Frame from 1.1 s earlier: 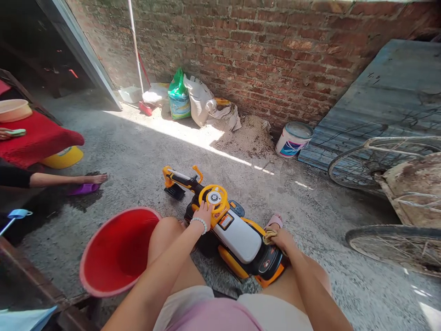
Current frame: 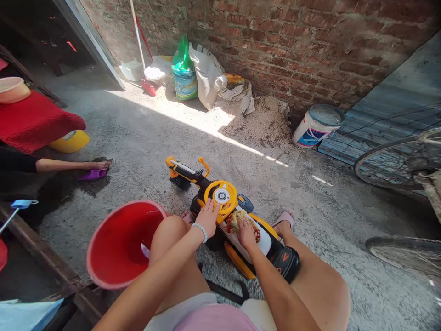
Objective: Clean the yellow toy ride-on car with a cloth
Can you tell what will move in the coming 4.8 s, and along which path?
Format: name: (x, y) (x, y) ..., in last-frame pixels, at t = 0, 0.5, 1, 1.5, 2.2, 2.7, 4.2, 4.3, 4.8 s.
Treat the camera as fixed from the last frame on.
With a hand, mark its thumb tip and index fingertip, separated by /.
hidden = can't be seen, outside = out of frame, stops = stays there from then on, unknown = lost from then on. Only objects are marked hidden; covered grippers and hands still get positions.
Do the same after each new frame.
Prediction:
yellowish patterned cloth: (243, 223) (247, 237) (253, 228) (248, 252) (267, 233) (248, 215) hidden (242, 236) (241, 244)
left hand: (214, 222)/(218, 204) (213, 221)/(218, 204) (214, 222)/(218, 204) (214, 221)/(218, 203) (213, 221)/(218, 205) (214, 222)/(218, 206) (209, 233)/(211, 217) (210, 233)/(212, 217) (208, 220)/(209, 208)
right hand: (240, 231)/(239, 217) (243, 250)/(234, 242) (256, 238)/(254, 225) (244, 263)/(238, 251) (260, 238)/(259, 223) (238, 217)/(238, 206) unknown

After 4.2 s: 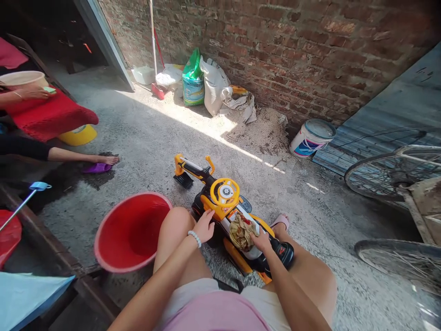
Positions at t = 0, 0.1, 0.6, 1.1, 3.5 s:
yellowish patterned cloth: hidden (241, 232) (240, 239) (223, 216) (216, 236)
left hand: (213, 224)/(214, 211) (213, 225)/(215, 211) (212, 212)/(213, 203) (204, 204)/(205, 199) (219, 204)/(220, 192)

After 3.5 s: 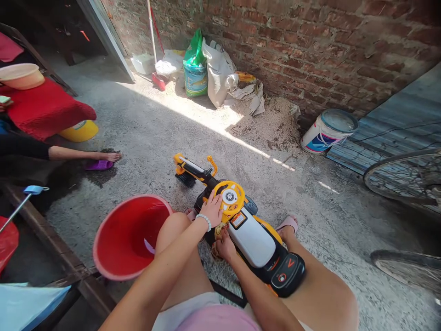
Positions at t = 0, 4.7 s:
yellowish patterned cloth: (218, 241) (202, 194)
left hand: (221, 210)/(223, 195) (210, 198)/(207, 195)
right hand: (217, 240)/(216, 228) (228, 199)/(232, 188)

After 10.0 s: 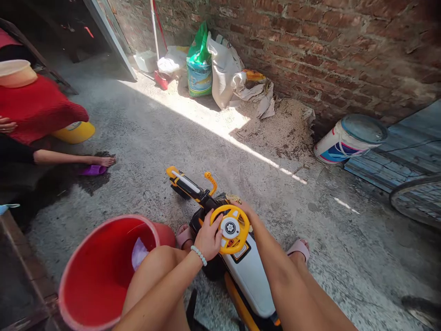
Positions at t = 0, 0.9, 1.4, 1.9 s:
yellowish patterned cloth: hidden hidden (247, 241) (274, 256)

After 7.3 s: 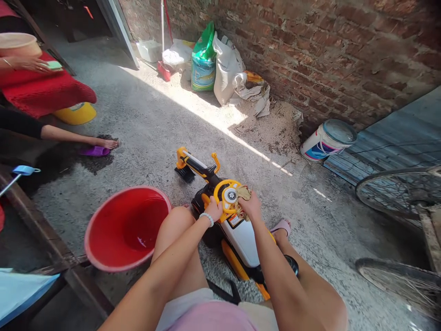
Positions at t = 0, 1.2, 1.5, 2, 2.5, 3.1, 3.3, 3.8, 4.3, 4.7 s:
yellowish patterned cloth: (243, 198) (240, 189) (235, 185) (232, 194) (238, 191) (237, 187) (240, 189) (230, 191) (230, 188) (236, 192)
right hand: (241, 198)/(246, 193) (240, 192)/(245, 185) (232, 190)/(237, 182) (234, 199)/(237, 192) (238, 196)/(241, 191) (233, 189)/(244, 185) (238, 190)/(246, 187) (230, 197)/(234, 187) (229, 190)/(235, 182) (236, 190)/(242, 184)

